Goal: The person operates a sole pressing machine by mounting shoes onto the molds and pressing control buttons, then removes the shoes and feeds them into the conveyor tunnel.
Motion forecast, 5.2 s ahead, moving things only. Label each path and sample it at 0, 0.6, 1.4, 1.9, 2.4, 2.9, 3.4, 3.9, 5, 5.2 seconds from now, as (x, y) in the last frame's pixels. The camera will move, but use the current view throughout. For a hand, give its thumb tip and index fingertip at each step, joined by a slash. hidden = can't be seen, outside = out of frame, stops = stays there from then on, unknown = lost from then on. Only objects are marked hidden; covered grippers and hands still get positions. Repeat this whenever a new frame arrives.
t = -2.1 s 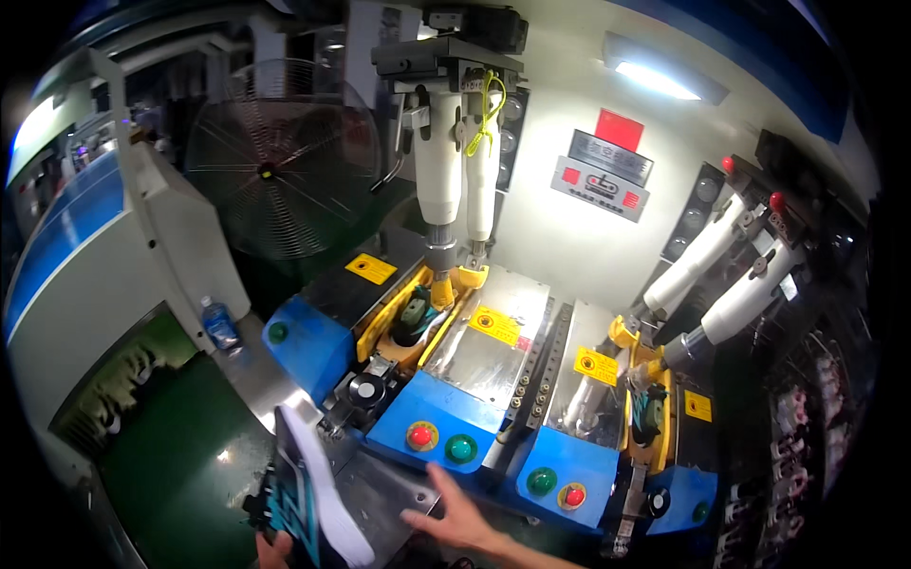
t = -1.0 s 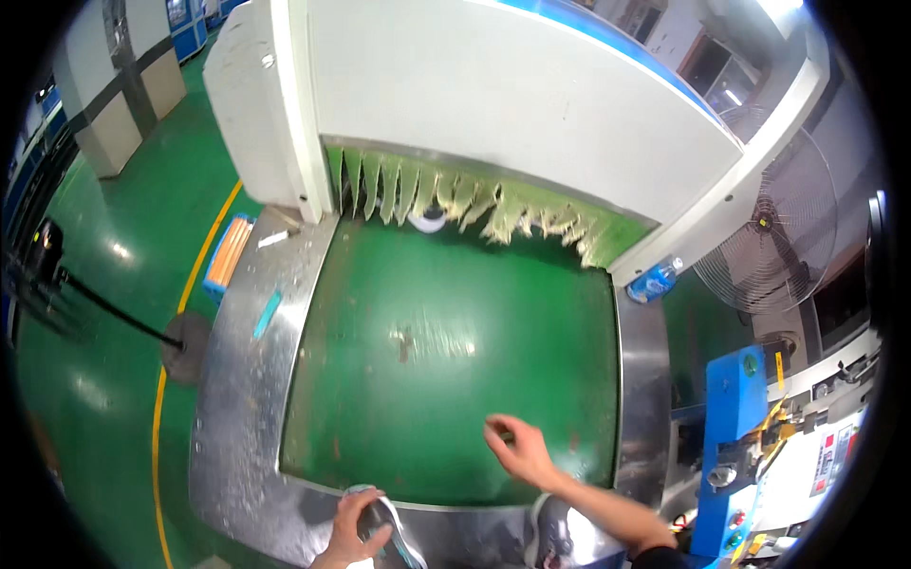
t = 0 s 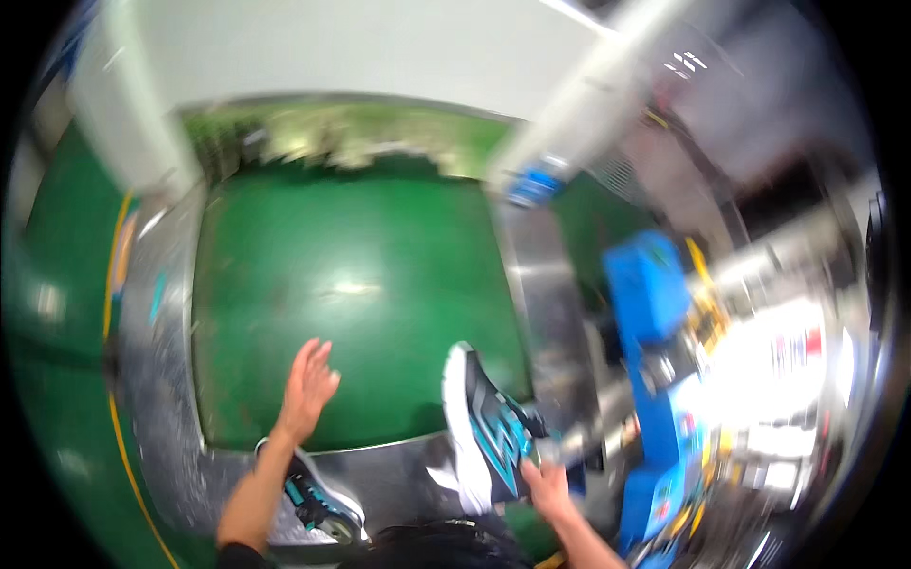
black and teal sneaker: (316, 498) (316, 498) (316, 498) (316, 498) (316, 498) (316, 498) (316, 498) (281, 464) hidden hidden
black and teal sneaker: (675, 473) (675, 473) (672, 477) (557, 497) (520, 486) (519, 481) (392, 503) (351, 438) hidden hidden
black and teal sneaker: (488, 430) (634, 538) outside (668, 478) (678, 471) (712, 476) stops
left hand: (324, 368)/(308, 326) (584, 522)/(586, 507) (674, 482)/(671, 469) (564, 517)/(539, 499) (515, 493)/(500, 491) (511, 492)/(496, 480) (409, 524)/(369, 514) (301, 480)/(264, 474) unknown
right hand: (511, 448)/(510, 460) (593, 541)/(594, 524) outside (664, 470)/(669, 474) (666, 469)/(671, 473) (614, 440)/(628, 426) (526, 520)/(522, 520) (361, 488)/(379, 446) unknown

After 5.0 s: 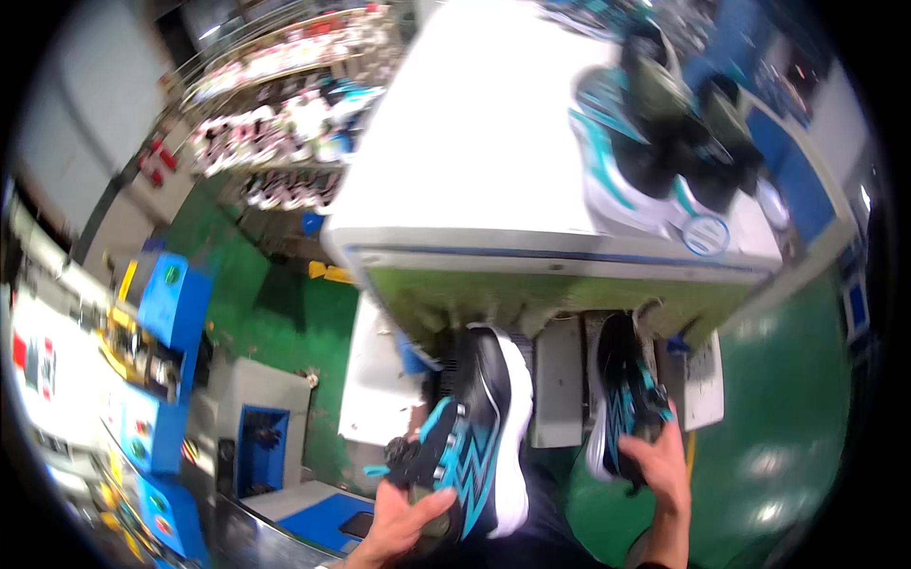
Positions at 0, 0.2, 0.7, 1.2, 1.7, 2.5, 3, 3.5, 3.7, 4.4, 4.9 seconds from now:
black and teal sneaker: (470, 434) (469, 355) (478, 354) hidden hidden hidden hidden hidden hidden hidden hidden
black and teal sneaker: (626, 398) (623, 360) (627, 354) hidden hidden hidden hidden hidden hidden hidden hidden
black and teal sneaker: hidden hidden hidden hidden hidden hidden (130, 533) (130, 533) (139, 530) outside outside
black and teal sneaker: outside outside outside outside outside outside outside (194, 556) (187, 544) (143, 510) (139, 520)
left hand: (453, 496)/(431, 442) (485, 380)/(461, 344) (424, 472)/(420, 458) outside outside outside outside (162, 552)/(166, 567) (144, 525)/(144, 532) outside outside
right hand: (621, 439)/(647, 386) (619, 373)/(650, 337) (655, 303)/(647, 298) outside outside outside outside (183, 552)/(185, 540) (173, 550)/(176, 524) (150, 523)/(136, 506) (143, 531)/(133, 513)

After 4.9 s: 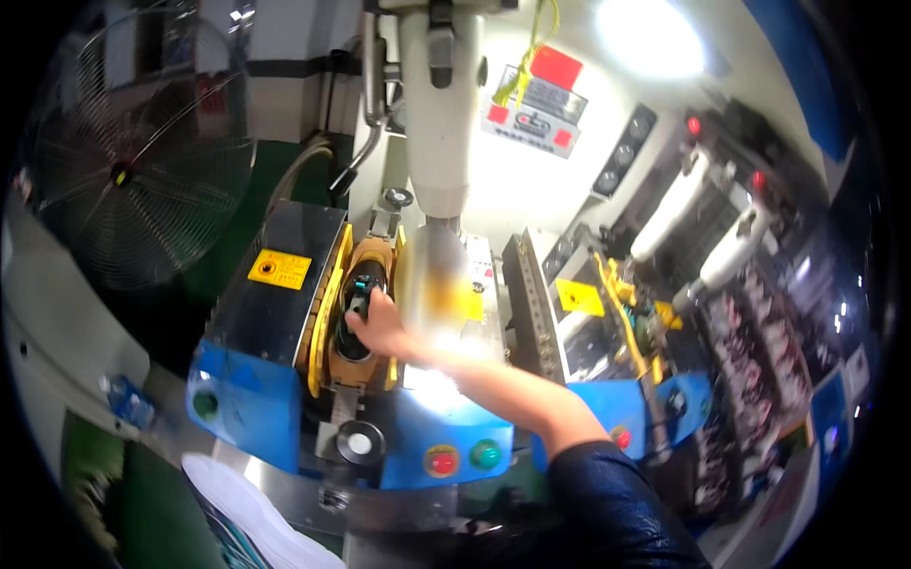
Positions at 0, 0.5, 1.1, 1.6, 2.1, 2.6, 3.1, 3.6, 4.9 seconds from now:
black and teal sneaker: (630, 333) (630, 333) (630, 333) (630, 333) (630, 333) (630, 333) (630, 333) (640, 411) outside
black and teal sneaker: (256, 523) outside hidden hidden hidden hidden hidden hidden hidden
black and teal sneaker: hidden hidden hidden hidden hidden hidden outside (733, 534) (721, 417)
right hand: (350, 317)/(372, 294) (483, 538)/(484, 506) outside unknown

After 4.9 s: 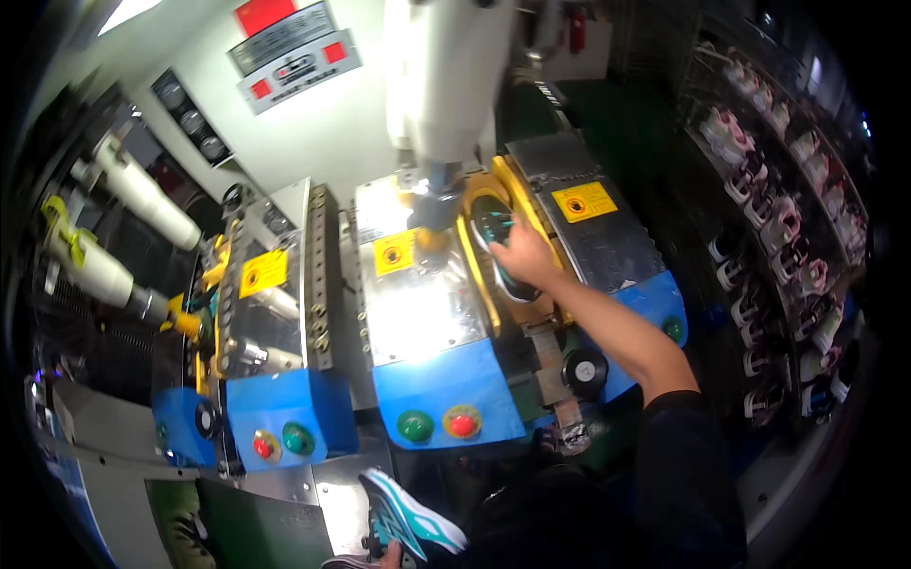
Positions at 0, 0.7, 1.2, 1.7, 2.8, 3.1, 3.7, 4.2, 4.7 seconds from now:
black and teal sneaker: (410, 519) (407, 562) outside outside hidden hidden hidden hidden hidden
left hand: (402, 552)/(357, 527) outside outside outside unknown
right hand: (498, 247)/(517, 223) outside outside outside unknown

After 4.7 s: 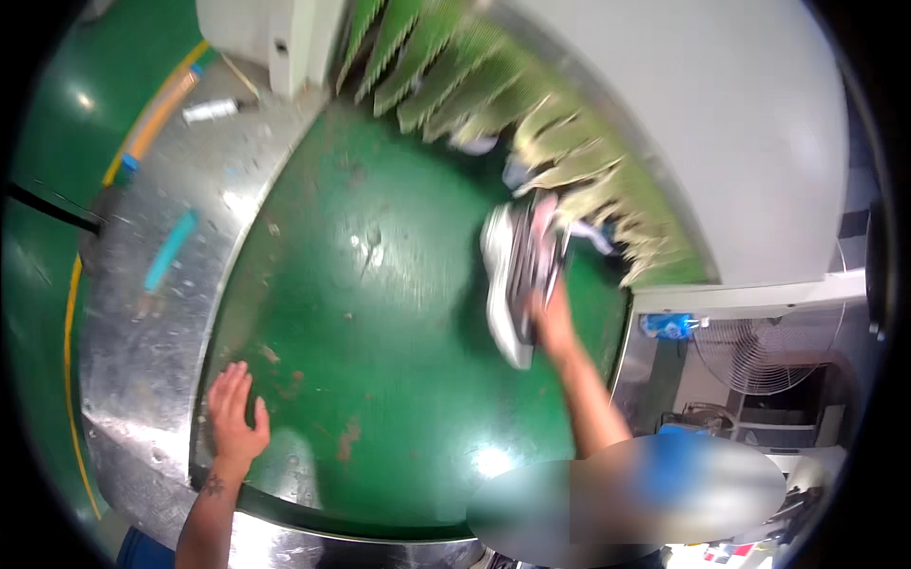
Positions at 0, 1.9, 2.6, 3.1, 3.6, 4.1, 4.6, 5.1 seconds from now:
black and pink sneaker: (525, 539) (525, 539) (525, 539) (525, 539) (525, 539) (525, 539) outside outside
black and pink sneaker: (521, 277) hidden hidden outside outside outside outside outside
right hand: (524, 294)/(531, 273) outside unknown

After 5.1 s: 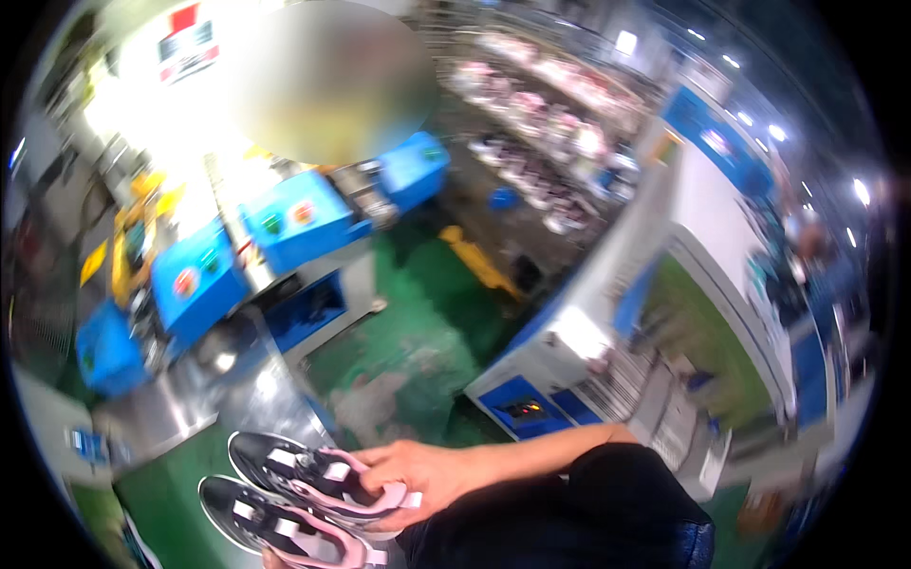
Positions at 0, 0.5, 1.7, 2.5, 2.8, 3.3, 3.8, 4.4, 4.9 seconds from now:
black and teal sneaker: hidden hidden hidden hidden hidden (104, 230) (123, 231) (68, 335) (189, 422)
black and teal sneaker: (137, 555) (137, 555) (137, 555) (178, 545) outside (199, 413) (158, 269) (130, 246) (134, 248)
black and pink sneaker: (316, 477) (692, 430) hidden hidden hidden hidden hidden hidden hidden
black and pink sneaker: (282, 529) (573, 422) hidden hidden hidden hidden hidden hidden hidden
left hand: (265, 542)/(275, 503) (553, 405)/(591, 419) outside outside outside/(308, 553) (221, 444)/(228, 432) (134, 255)/(115, 258) (110, 404)/(113, 406) (258, 461)/(242, 476)
right hand: (384, 523)/(390, 496) (671, 462)/(684, 466) (283, 510)/(263, 494) (176, 516)/(154, 519) (251, 542)/(222, 543) (245, 421)/(219, 390) (216, 309)/(219, 287) (133, 231)/(141, 239) (133, 255)/(141, 225)

